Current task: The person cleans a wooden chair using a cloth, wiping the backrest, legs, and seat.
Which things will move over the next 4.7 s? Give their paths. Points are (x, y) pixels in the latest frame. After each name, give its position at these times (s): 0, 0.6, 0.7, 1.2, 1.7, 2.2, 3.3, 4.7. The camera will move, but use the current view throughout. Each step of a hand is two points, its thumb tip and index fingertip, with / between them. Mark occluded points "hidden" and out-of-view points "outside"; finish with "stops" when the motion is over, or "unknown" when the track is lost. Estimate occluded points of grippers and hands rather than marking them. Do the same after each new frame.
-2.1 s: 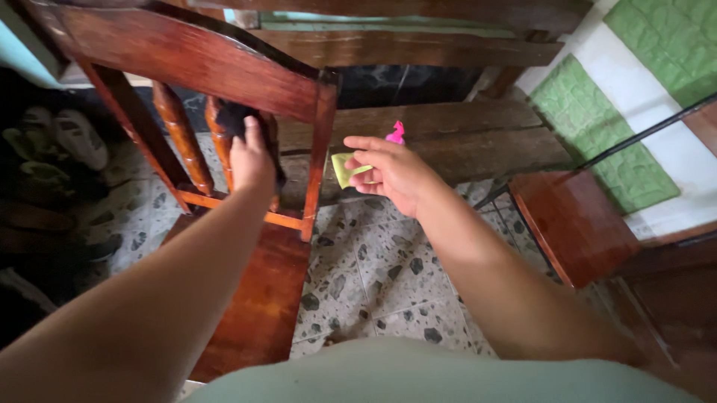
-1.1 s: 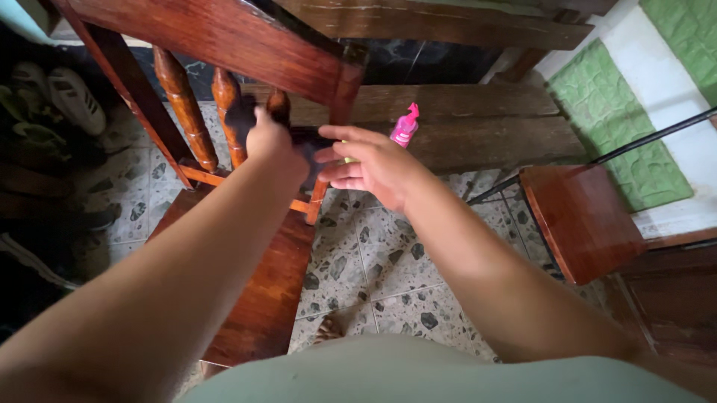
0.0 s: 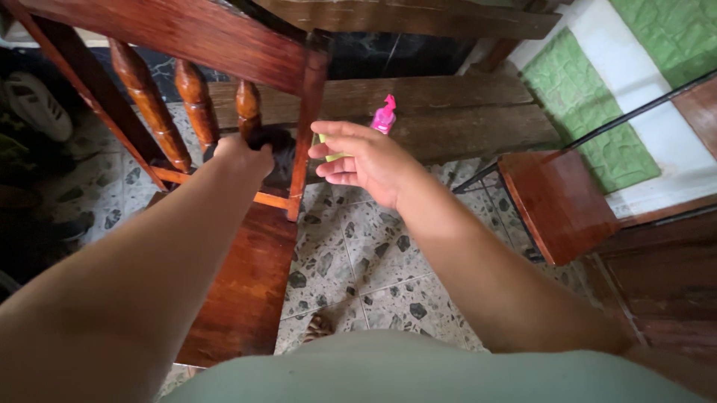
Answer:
dark cloth: (269, 148) (267, 161) (266, 158) (268, 168) (234, 111) (261, 183) (271, 125) (177, 107)
left hand: (231, 129)/(254, 147) (252, 122)/(253, 143) (239, 115)/(251, 141) (239, 131)/(249, 151) (247, 105)/(239, 112) (231, 152)/(248, 164) (236, 107)/(252, 119) (195, 95)/(190, 108)
right hand: (330, 140)/(316, 130) (334, 140)/(319, 131) (333, 142)/(319, 131) (334, 143)/(318, 132) (331, 150)/(315, 138) (341, 164)/(325, 151) (368, 181)/(351, 167) (313, 174)/(296, 164)

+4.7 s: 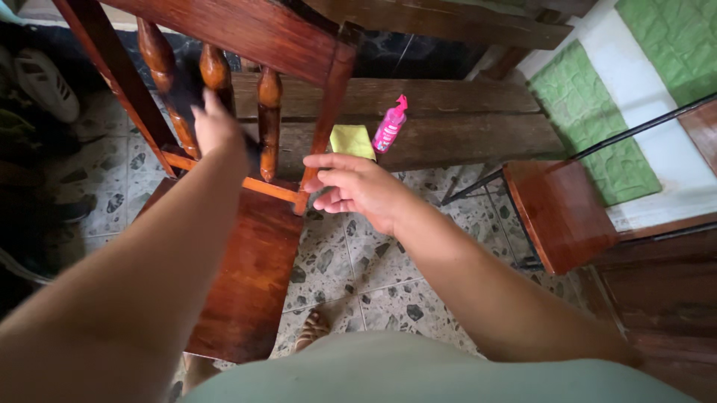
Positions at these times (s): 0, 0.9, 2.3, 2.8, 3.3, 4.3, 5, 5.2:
dark cloth: (190, 98) (204, 71) (331, 153) (369, 112) (350, 100) (344, 144) (352, 100) (340, 121)
left hand: (210, 89)/(203, 101) (219, 64)/(206, 76) (314, 115)/(319, 118) (332, 83)/(330, 55) (323, 127)/(330, 73) (320, 126)/(327, 70) (320, 143)/(336, 91) (303, 120)/(294, 61)
right hand: (324, 175)/(307, 163) (323, 181)/(307, 170) (364, 141)/(346, 144) (357, 125)/(370, 110) (335, 109)/(342, 91) (330, 147)/(335, 131) (338, 117)/(345, 90) (328, 135)/(332, 117)

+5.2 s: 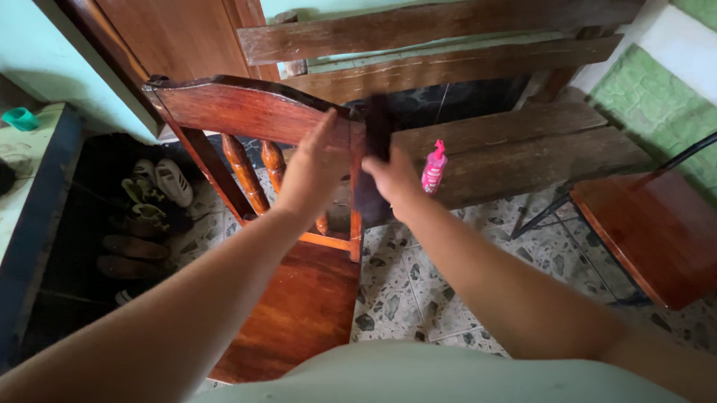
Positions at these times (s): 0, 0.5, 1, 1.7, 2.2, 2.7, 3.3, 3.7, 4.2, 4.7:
dark cloth: (374, 151) (356, 109) (345, 115) (372, 134) (355, 173) (352, 202) (372, 174) (373, 171) (371, 156) (371, 147)
left hand: (342, 154)/(330, 111) (327, 139)/(326, 116) (333, 139)/(335, 121) (341, 136)/(335, 113) (342, 135)/(334, 110) (338, 136)/(320, 110) (333, 141)/(321, 117) (330, 142)/(316, 114) (329, 138)/(320, 106) (333, 132)/(330, 111)
right hand: (366, 164)/(368, 149) (364, 149)/(369, 111) (368, 147)/(361, 112) (366, 151)/(370, 129) (361, 148)/(355, 149) (359, 179)/(352, 181) (370, 160)/(377, 134) (364, 171)/(371, 152) (362, 168)/(371, 144) (361, 161)/(370, 136)

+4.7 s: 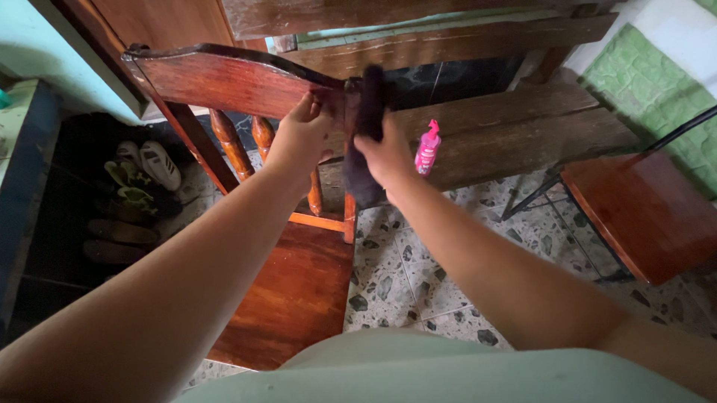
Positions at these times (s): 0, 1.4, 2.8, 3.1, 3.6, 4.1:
dark cloth: (367, 129) (368, 141) (343, 66) (349, 82) (365, 171) (368, 94)
left hand: (329, 112)/(325, 90) (332, 120)/(330, 94) (329, 122)/(313, 95) (329, 120)/(313, 87) (322, 122)/(306, 94) (306, 129)/(284, 106)
right hand: (357, 143)/(367, 117) (362, 136)/(369, 110) (368, 101)/(360, 62) (369, 116)/(359, 76) (358, 156)/(374, 133) (362, 108)/(374, 80)

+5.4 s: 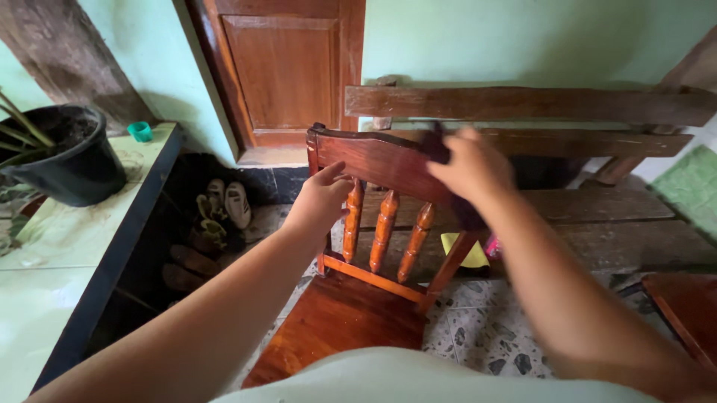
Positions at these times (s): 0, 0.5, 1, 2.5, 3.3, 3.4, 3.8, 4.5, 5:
dark cloth: (446, 168) (429, 146) (433, 140) (479, 168) (492, 184) (475, 171) (427, 153) (467, 166) (500, 202)
left hand: (350, 184)/(343, 164) (361, 177)/(354, 156) (367, 163)/(360, 144) (376, 166)/(377, 151) (370, 170)/(371, 155) (370, 170)/(371, 154) (405, 169)/(407, 149) (448, 183)/(453, 143) (443, 195)/(457, 154)
right hand: (433, 170)/(448, 149) (418, 158)/(430, 141) (431, 162)/(441, 139) (466, 166)/(482, 149) (479, 181)/(499, 158) (462, 174)/(479, 156) (418, 162)/(427, 140) (453, 180)/(468, 160) (497, 193)/(511, 165)

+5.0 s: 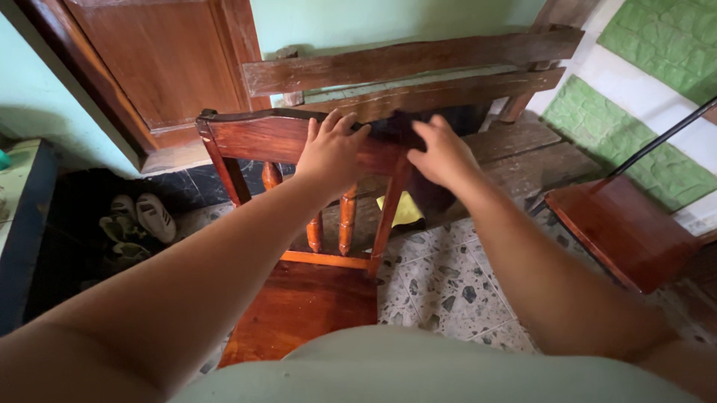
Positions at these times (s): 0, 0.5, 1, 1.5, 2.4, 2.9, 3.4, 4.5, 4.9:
dark cloth: (417, 162) (420, 163) (417, 158) (422, 159) (447, 193) (468, 194) (435, 176) (369, 181) hidden
left hand: (362, 167)/(366, 123) (373, 151)/(356, 126) (374, 147)/(353, 109) (376, 149)/(353, 116) (387, 171)/(361, 157) (331, 161)/(230, 172) (324, 159)/(230, 170) (307, 161)/(223, 173) (307, 158)/(226, 164)
right hand: (412, 154)/(419, 125) (391, 158)/(400, 125) (394, 153)/(397, 117) (397, 156)/(397, 123) (425, 201)/(422, 151) (423, 190)/(401, 172) (416, 176)/(380, 154) (343, 180)/(305, 173) (339, 193)/(306, 191)

